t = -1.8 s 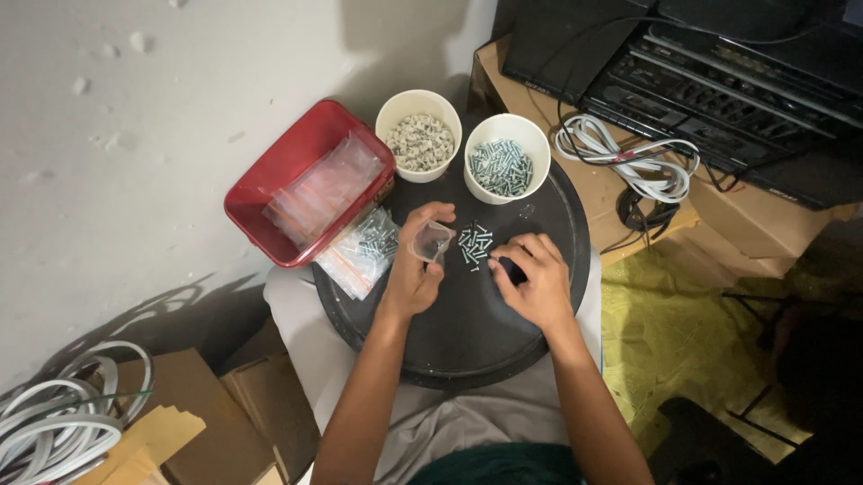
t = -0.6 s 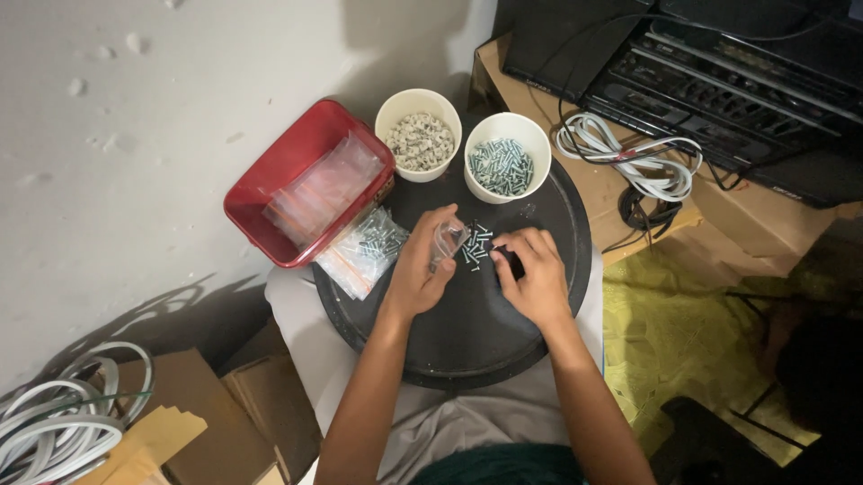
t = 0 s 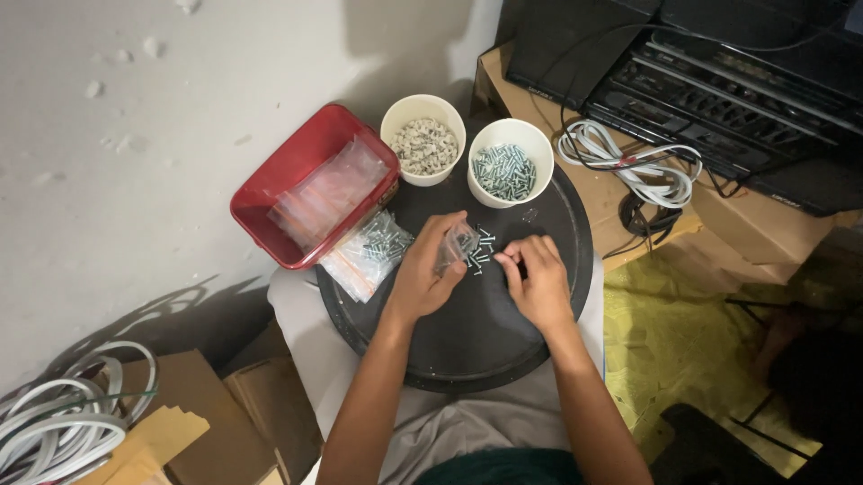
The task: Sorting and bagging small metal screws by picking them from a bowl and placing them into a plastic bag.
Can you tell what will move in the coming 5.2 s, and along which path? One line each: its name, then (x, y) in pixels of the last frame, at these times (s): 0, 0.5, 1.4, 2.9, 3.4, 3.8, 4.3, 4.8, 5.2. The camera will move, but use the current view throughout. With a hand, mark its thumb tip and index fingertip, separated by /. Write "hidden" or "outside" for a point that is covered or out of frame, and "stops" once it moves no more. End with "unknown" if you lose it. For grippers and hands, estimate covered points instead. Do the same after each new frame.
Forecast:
small clear plastic zip bag: (457, 247) (468, 255) (463, 248) (468, 250) (478, 253) (462, 248) (466, 249) (477, 253) (462, 245)
left hand: (470, 260)/(465, 215) (491, 276)/(479, 224) (484, 269)/(460, 214) (487, 268)/(477, 218) (494, 271)/(487, 225) (475, 263)/(473, 217) (481, 261)/(478, 216) (494, 271)/(489, 224) (474, 258)/(471, 216)
right hand: (498, 254)/(508, 257) (512, 246)/(509, 250) (498, 247)/(499, 246) (497, 246)/(498, 245) (510, 252)/(500, 257) (497, 245)/(497, 242) (498, 245)/(500, 243) (510, 248)/(506, 249) (494, 241)/(491, 228)

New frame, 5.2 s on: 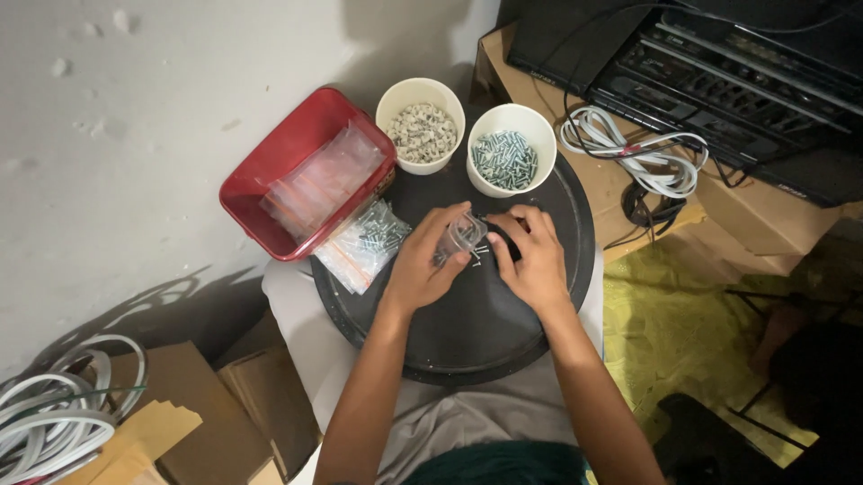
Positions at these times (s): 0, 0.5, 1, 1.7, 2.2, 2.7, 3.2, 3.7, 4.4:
small clear plastic zip bag: (460, 237) (471, 243) (460, 237) (459, 235) (475, 247) (459, 236) (472, 245) (464, 239) (466, 240)
left hand: (472, 251)/(470, 208) (488, 265)/(478, 214) (473, 249)/(469, 203) (466, 245)/(466, 202) (492, 269)/(483, 216) (472, 248)/(467, 205) (490, 263)/(479, 217) (479, 252)/(473, 208) (478, 251)/(473, 210)
right hand: (493, 233)/(491, 219) (508, 235)/(507, 237) (494, 249)/(492, 248) (486, 259)/(490, 256) (509, 244)/(508, 245) (489, 250)/(486, 249) (513, 241)/(509, 243) (497, 239)/(494, 225) (498, 240)/(500, 238)

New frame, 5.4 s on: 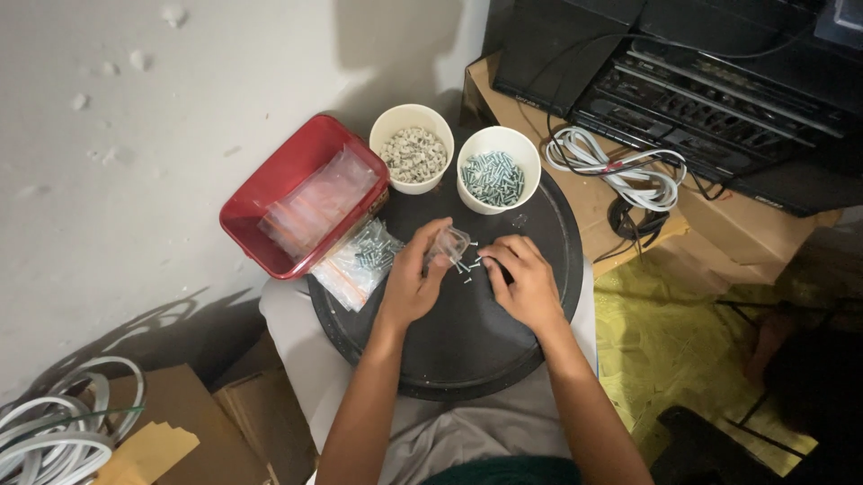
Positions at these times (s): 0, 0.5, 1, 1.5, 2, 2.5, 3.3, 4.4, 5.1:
small clear plastic zip bag: (446, 248) (454, 260) (461, 261) (441, 247) (453, 252) (444, 248) (444, 248) (453, 255) (460, 256)
left hand: (445, 253)/(449, 223) (480, 286)/(460, 228) (482, 278)/(472, 235) (461, 264)/(446, 217) (476, 271)/(457, 225) (467, 263)/(447, 219) (464, 259)/(447, 221) (478, 279)/(457, 226) (481, 277)/(465, 230)
right hand: (488, 257)/(481, 256) (489, 255)/(487, 254) (497, 260)/(490, 248) (479, 243)/(472, 236) (492, 245)/(486, 246) (486, 245)/(469, 234) (491, 245)/(477, 240) (490, 243)/(488, 242) (495, 246)/(493, 245)

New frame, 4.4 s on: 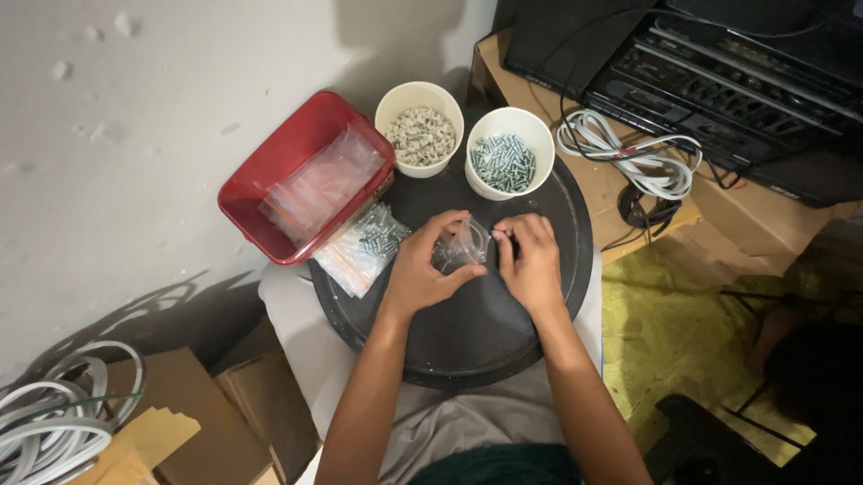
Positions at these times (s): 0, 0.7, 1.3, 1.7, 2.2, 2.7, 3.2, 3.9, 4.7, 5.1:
small clear plastic zip bag: (461, 244) (469, 245) (463, 246) (459, 245) (468, 245) (451, 233) (452, 235) (445, 231) (454, 241) (457, 238)
left hand: (487, 269)/(466, 214) (489, 267)/(475, 217) (488, 271)/(472, 216) (486, 267)/(467, 216) (490, 268)/(474, 217) (474, 247)/(458, 204) (478, 255)/(458, 200) (458, 238)/(450, 199) (480, 256)/(460, 207) (483, 258)/(459, 204)
right hand: (499, 231)/(497, 230) (505, 234)/(503, 234) (495, 232)/(499, 230) (496, 230)/(497, 227) (502, 245)/(497, 246) (483, 252)/(479, 253) (495, 241)/(491, 240) (474, 261)/(470, 252) (492, 238)/(492, 238) (491, 240)/(494, 241)

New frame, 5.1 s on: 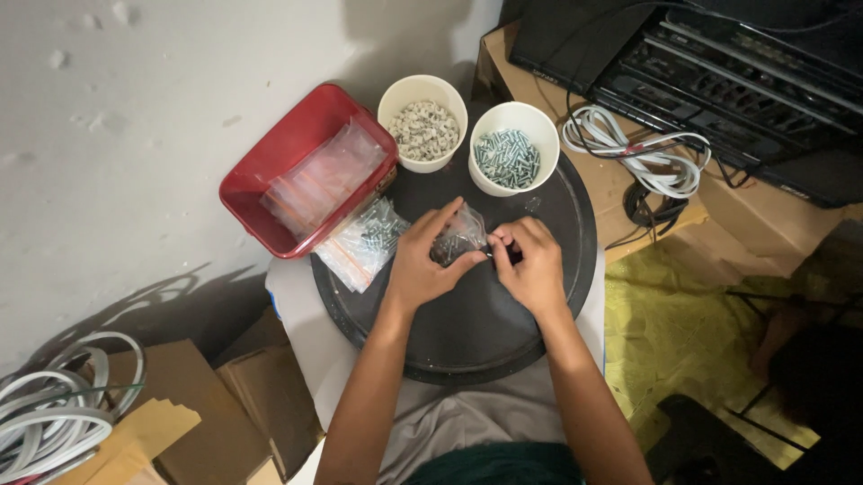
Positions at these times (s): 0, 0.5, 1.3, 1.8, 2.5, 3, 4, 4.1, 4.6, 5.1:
left hand: (486, 255)/(462, 201) (489, 257)/(477, 207) (472, 244)/(452, 192) (477, 244)/(453, 187) (490, 258)/(469, 196) (476, 246)/(455, 192) stops
right hand: (494, 237)/(497, 238) (516, 232)/(513, 233) (490, 248)/(496, 240) (486, 245)/(486, 242) (506, 242)/(501, 235) (492, 256)/(498, 248) (492, 253)/(489, 245) (477, 256)/(480, 243) (483, 245)/(487, 244) (502, 239)/(501, 236)

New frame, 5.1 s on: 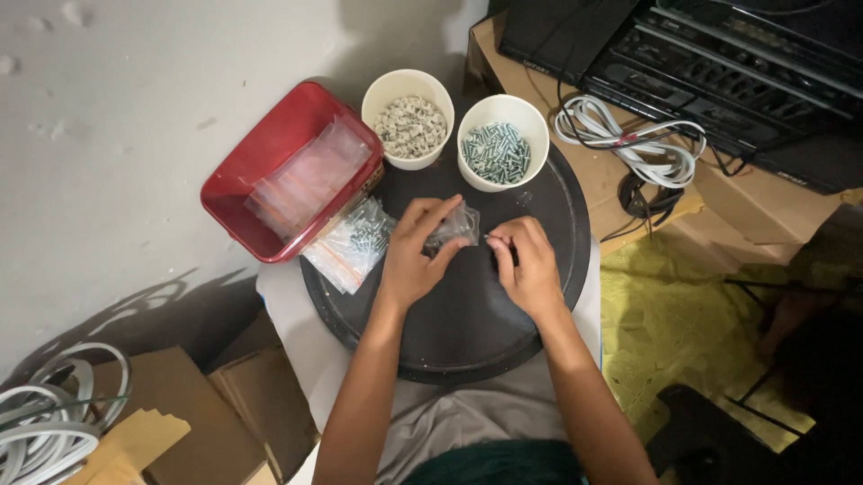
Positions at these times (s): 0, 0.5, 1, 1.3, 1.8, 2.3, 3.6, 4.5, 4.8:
small clear plastic zip bag: (453, 228) (456, 232) (458, 238) (450, 232) (436, 223) (439, 224) (447, 227) (462, 238) (439, 224)
left hand: (465, 238)/(458, 195) (464, 244)/(463, 199) (480, 263)/(468, 207) (469, 246)/(455, 198) (447, 235)/(435, 192) (454, 235)/(442, 194) (467, 241)/(451, 197) (479, 258)/(470, 210) (453, 232)/(441, 194)
right hand: (492, 236)/(491, 233) (495, 231)/(486, 226) (490, 245)/(478, 242) (483, 239)/(484, 226) (473, 246)/(474, 245) (473, 245)/(475, 241) (514, 224)/(514, 212) (502, 238)/(490, 239) (464, 247)/(462, 233)

